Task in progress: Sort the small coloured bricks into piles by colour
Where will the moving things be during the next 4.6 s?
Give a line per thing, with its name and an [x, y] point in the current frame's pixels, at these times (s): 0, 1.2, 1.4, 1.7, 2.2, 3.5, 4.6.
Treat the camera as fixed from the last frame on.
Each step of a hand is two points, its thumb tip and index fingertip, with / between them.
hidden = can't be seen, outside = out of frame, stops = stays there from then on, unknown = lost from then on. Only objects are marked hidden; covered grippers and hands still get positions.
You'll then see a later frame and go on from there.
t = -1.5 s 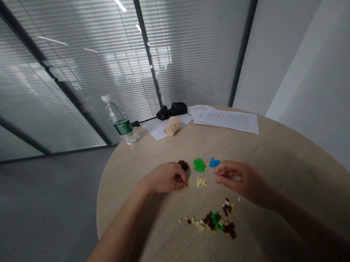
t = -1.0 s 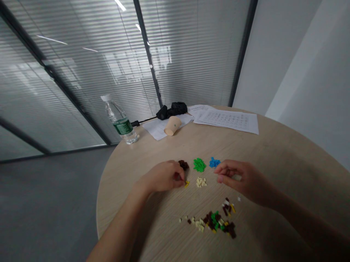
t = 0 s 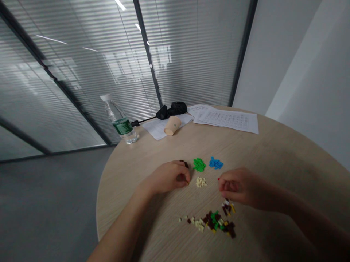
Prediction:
small yellow brick: [233, 209] [215, 187] [207, 185] [198, 184] [186, 182] [187, 185] hidden
left hand: [186, 184]/[189, 185] [210, 185]/[208, 190] [214, 188]/[209, 191] [194, 181]/[197, 184] [180, 183]/[187, 185] [182, 185]/[184, 186] [188, 178]/[191, 181]
right hand: [225, 194]/[224, 197] [219, 186]/[216, 187] [213, 188]/[213, 191] [216, 182]/[209, 180] [218, 178]/[212, 177] [216, 181]/[215, 186] [230, 202]/[227, 205]

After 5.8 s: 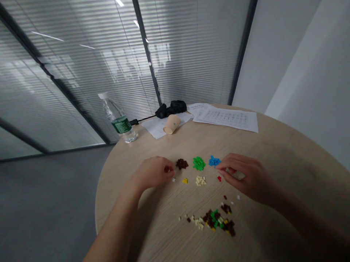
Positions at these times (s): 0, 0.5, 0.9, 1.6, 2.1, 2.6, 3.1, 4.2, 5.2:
small white brick: [238, 197] [238, 197] [238, 196] [208, 184] [188, 177] [173, 172] [172, 180] hidden hidden
small white brick: [232, 203] [232, 203] [232, 203] [232, 203] [232, 203] [232, 203] [232, 203] [231, 202] [172, 180]
left hand: [172, 173]/[170, 176] [172, 180]/[167, 182] [168, 175]/[169, 176] [210, 180]/[207, 190] [202, 179]/[199, 182] [169, 171]/[171, 174] [169, 182]/[167, 183] [195, 173]/[191, 177] [182, 171]/[183, 173]
right hand: [222, 170]/[219, 174] [242, 194]/[240, 199] [245, 197]/[242, 201] [212, 182]/[214, 189] [214, 178]/[211, 179] [219, 172]/[214, 173] [219, 173]/[215, 175] [234, 196]/[235, 202] [216, 178]/[215, 179]

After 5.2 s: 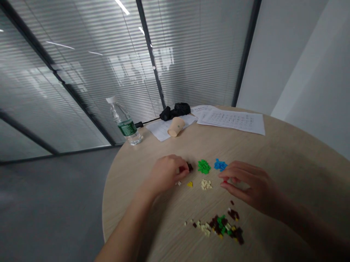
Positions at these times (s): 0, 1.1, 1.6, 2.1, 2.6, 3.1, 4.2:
small white brick: [230, 210] [230, 210] [229, 210] [227, 207] [216, 186] [178, 182] [180, 181]
left hand: [187, 173]/[188, 175] [183, 174]/[177, 176] [195, 177]/[189, 179] [201, 181]/[196, 183] [217, 188]/[217, 195] [176, 179]/[179, 181] [174, 175]/[176, 178]
right hand: [223, 182]/[221, 182] [231, 201]/[233, 208] [234, 204]/[230, 215] [228, 202]/[231, 211] [221, 185]/[220, 192] [225, 180]/[222, 184] [227, 179]/[224, 183]

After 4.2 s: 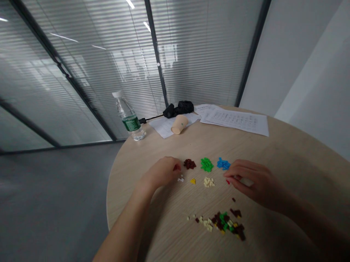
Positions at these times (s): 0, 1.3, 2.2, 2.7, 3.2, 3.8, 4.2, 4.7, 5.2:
long brown brick: hidden [216, 202] [195, 156] [186, 160] [188, 161] hidden hidden hidden hidden
tiny brown brick: [234, 199] [234, 199] [234, 199] [233, 198] [233, 197] [228, 188] [223, 184] [189, 160] [189, 160]
left hand: [176, 172]/[178, 174] [208, 180]/[207, 184] [195, 159]/[193, 164] [183, 160]/[181, 161] [186, 161]/[183, 163] [228, 191]/[221, 197] [226, 188]/[222, 194] [190, 157]/[193, 157] [188, 158]/[190, 157]
right hand: [229, 177]/[227, 181] [219, 199]/[218, 203] [232, 170]/[228, 173] [234, 194]/[234, 197] [240, 199]/[237, 201] [226, 186]/[227, 190] [224, 185]/[225, 189] [227, 180]/[223, 183] [228, 178]/[223, 181]

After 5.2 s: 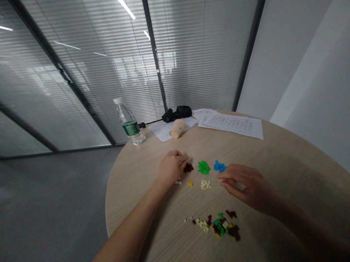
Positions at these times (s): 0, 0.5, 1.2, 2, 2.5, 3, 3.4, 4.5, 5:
small green brick: [220, 215] [220, 215] [220, 215] [219, 215] [218, 182] [205, 167] [204, 166] hidden hidden
tiny green brick: hidden hidden hidden hidden [222, 214] [222, 214] [222, 214] [214, 176] [203, 165]
left hand: [186, 161]/[189, 160] [188, 162]/[190, 163] [193, 161]/[195, 161] [193, 162]/[196, 163] [220, 185]/[217, 190] [204, 168]/[204, 169] [202, 167]/[202, 166] [209, 202]/[211, 202] [210, 216]/[213, 215]
right hand: [224, 180]/[220, 183] [223, 181]/[220, 184] [224, 210]/[221, 216] [223, 212]/[221, 218] [222, 182]/[221, 187] [224, 175]/[218, 174] [220, 197]/[219, 202] [217, 176]/[217, 181] [205, 165]/[204, 167]

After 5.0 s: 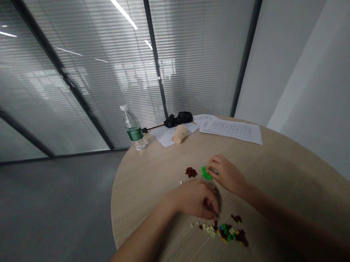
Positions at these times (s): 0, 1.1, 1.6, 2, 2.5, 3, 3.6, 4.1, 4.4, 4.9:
small brown brick: [215, 222] [215, 218] [216, 215] [218, 206] [219, 182] [219, 182] [190, 168] [191, 169] [191, 169] hidden
small brown brick: hidden hidden hidden hidden [236, 217] [236, 217] [236, 217] [236, 217] [235, 216] [225, 192]
left hand: [216, 221]/[219, 219] [212, 217]/[216, 220] [212, 215]/[215, 219] [214, 207]/[216, 212] [219, 185]/[217, 194] [220, 185]/[215, 194] [189, 169]/[187, 173] [189, 171]/[185, 174] [190, 169]/[187, 172] [209, 175]/[208, 178]
right hand: [208, 170]/[207, 172] [233, 233]/[227, 228] [231, 224]/[226, 228] [224, 216]/[226, 220] [224, 180]/[223, 184] [222, 182]/[222, 186] [225, 185]/[218, 182] [228, 198]/[226, 198] [240, 217]/[237, 219] [226, 193]/[228, 198]

